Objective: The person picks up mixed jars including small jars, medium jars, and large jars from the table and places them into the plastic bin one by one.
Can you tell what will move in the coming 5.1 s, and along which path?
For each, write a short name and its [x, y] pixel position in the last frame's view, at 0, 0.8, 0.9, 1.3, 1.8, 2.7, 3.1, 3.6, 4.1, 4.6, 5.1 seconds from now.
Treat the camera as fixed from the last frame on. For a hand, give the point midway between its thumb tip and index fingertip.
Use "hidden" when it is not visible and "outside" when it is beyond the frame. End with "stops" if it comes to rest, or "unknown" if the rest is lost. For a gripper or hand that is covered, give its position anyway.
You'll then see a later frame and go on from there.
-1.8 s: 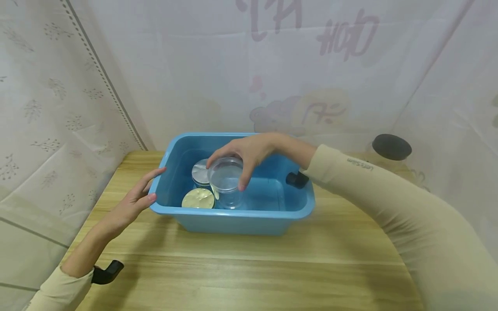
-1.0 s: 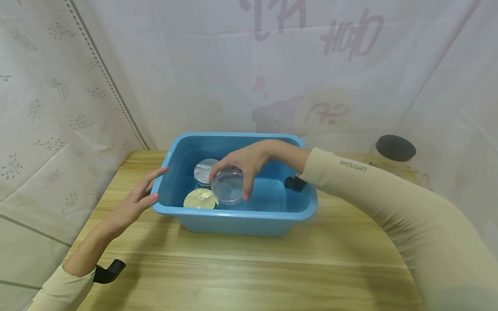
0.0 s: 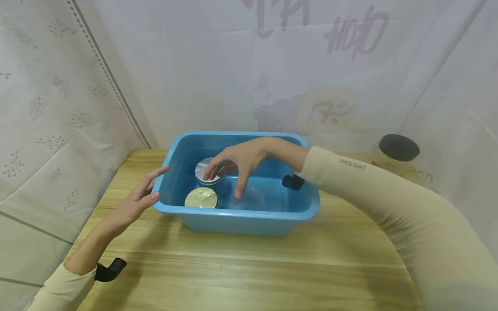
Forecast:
right hand: [227, 188] [231, 176] [232, 175] [239, 169] [255, 159] [300, 129] [319, 126] [336, 131] [349, 136] [374, 128] [394, 121]

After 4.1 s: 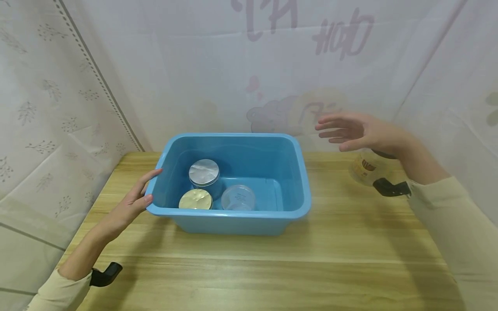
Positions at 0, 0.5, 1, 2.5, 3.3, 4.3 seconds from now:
right hand: [339, 134] [363, 126] [383, 119] [402, 139] [397, 143] [401, 145]

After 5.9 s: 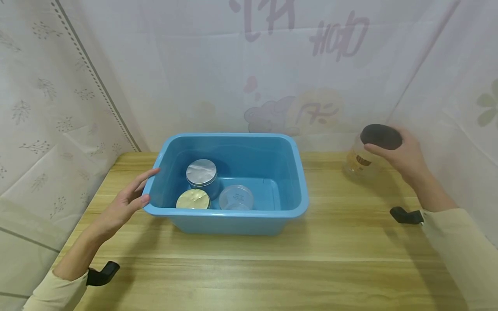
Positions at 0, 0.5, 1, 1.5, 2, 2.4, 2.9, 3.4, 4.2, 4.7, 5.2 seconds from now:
large labeled jar with black lid: [370, 151] [371, 146] [368, 140] [364, 138] [360, 135] [355, 129] [347, 125] [341, 121] [332, 117] [328, 115] [323, 111]
right hand: [385, 137] [386, 132] [383, 126] [377, 124] [373, 120] [368, 114] [359, 111] [353, 107] [344, 101] [341, 98] [335, 95]

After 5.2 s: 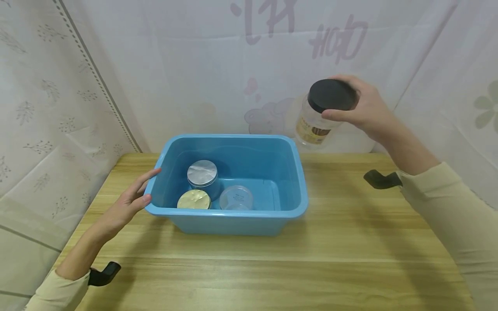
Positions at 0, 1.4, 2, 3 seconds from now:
large labeled jar with black lid: [322, 113] [299, 107] [288, 106] hidden
right hand: [334, 98] [310, 91] [298, 91] unknown

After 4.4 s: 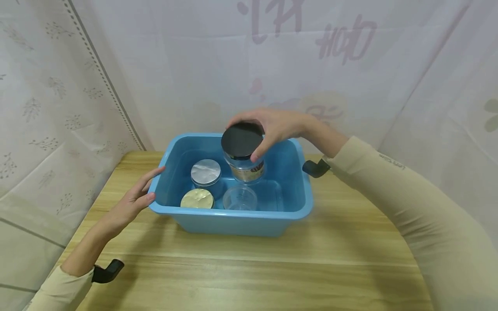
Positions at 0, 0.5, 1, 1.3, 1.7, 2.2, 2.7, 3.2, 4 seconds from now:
large labeled jar with black lid: [245, 153] [245, 157] [243, 160] [242, 161] [240, 163] [241, 165] [239, 171] stops
right hand: [247, 145] [248, 150] [245, 153] [244, 156] [243, 158] [244, 160] [241, 161] [236, 157] [244, 148]

